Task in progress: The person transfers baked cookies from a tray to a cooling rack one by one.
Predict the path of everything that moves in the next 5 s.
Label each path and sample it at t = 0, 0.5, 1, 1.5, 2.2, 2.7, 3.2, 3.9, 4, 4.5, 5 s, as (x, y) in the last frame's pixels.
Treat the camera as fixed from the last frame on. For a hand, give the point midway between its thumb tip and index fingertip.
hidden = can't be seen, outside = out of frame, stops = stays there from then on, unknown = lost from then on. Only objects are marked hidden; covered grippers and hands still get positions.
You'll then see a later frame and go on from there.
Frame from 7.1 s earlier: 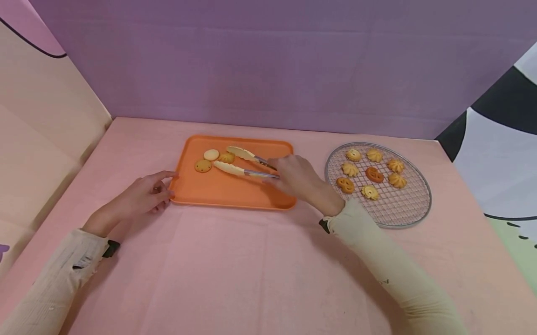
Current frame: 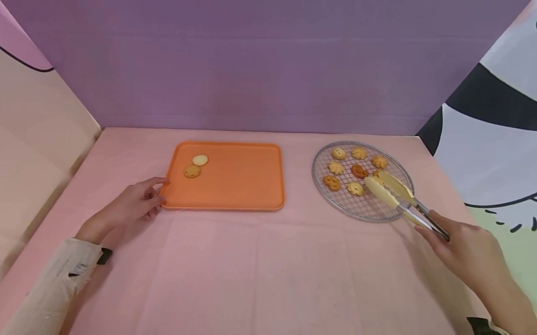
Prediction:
metal tongs with cream tips: (401, 208) (404, 210) (402, 210) (396, 211) (400, 207) (392, 212) (381, 205) (384, 206) (386, 209) (392, 206) (352, 196)
golden swirl cookie: (377, 181) hidden hidden hidden (369, 186) (376, 186) (368, 176) (371, 182) (372, 186) (370, 192) (370, 192)
left hand: (184, 192) (182, 191) (186, 180) (192, 166) (193, 164) (195, 164) (202, 153) (192, 165) (189, 171) (182, 180) (182, 180)
right hand: (426, 222) (426, 224) (424, 226) (416, 227) (414, 228) (412, 227) (404, 217) (412, 218) (415, 220) (421, 217) (387, 203)

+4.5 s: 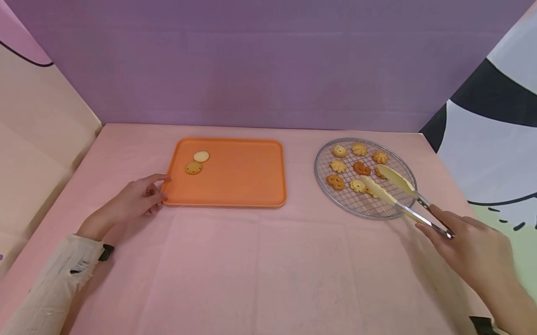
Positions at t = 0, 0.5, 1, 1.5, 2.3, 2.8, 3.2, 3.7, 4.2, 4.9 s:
metal tongs with cream tips: (399, 205) (359, 197) (304, 196) (268, 190) (240, 167) (223, 166) (222, 166) (223, 164) (234, 161) (266, 170)
pale plain round cookie: (201, 156) (201, 156) (201, 156) (201, 156) (201, 156) (201, 156) (201, 156) (201, 156) (210, 152) (237, 155)
right hand: (429, 215) (395, 203) (339, 192) (299, 183) (267, 162) (251, 163) (252, 168) (251, 167) (263, 165) (293, 170)

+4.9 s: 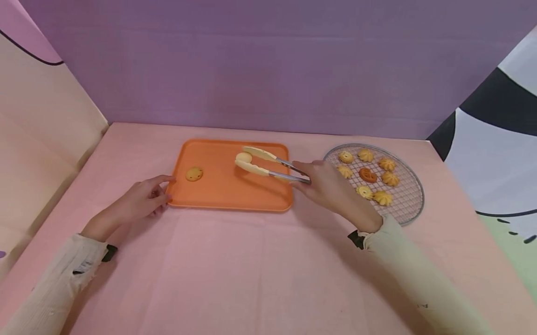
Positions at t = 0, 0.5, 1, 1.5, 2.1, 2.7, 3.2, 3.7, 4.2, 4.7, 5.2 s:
metal tongs with cream tips: (272, 173) (295, 178) (326, 186) (352, 199) (382, 221) (384, 229) (386, 232) (386, 231) (365, 230) (325, 212) (289, 198)
pale plain round cookie: (243, 158) (265, 159) (296, 165) (322, 173) (351, 192) (353, 200) stops
right hand: (299, 174) (323, 181) (356, 194) (383, 206) (411, 231) (414, 238) (418, 241) (418, 240) (401, 229) (361, 203) (323, 190)

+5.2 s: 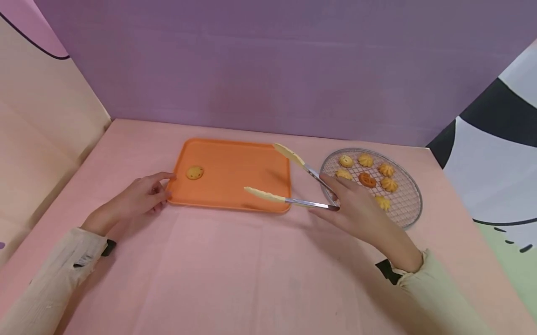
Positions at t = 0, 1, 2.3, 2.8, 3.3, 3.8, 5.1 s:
metal tongs with cream tips: (289, 200) (233, 192) (217, 182) (218, 183) (226, 180) (239, 183) (275, 188)
flat chocolate chip cookie: (195, 172) (195, 172) (196, 168) (197, 169) (202, 166) (214, 166) (248, 167)
right hand: (322, 193) (265, 180) (247, 184) (246, 184) (253, 182) (266, 184) (303, 191)

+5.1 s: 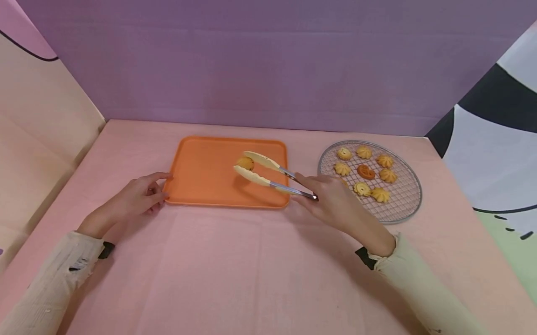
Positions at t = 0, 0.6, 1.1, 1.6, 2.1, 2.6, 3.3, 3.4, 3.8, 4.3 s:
metal tongs with cream tips: (273, 184) (300, 190) (326, 197) (358, 203) (396, 206) (419, 212) (426, 218) (426, 219) (420, 217) (382, 221)
flat chocolate chip cookie: (244, 164) (270, 166) (298, 172) (332, 174) (374, 176) (397, 182) (408, 192) stops
right hand: (302, 187) (329, 196) (355, 205) (386, 212) (421, 219) (444, 225) (454, 233) (454, 233) (450, 232) (415, 229)

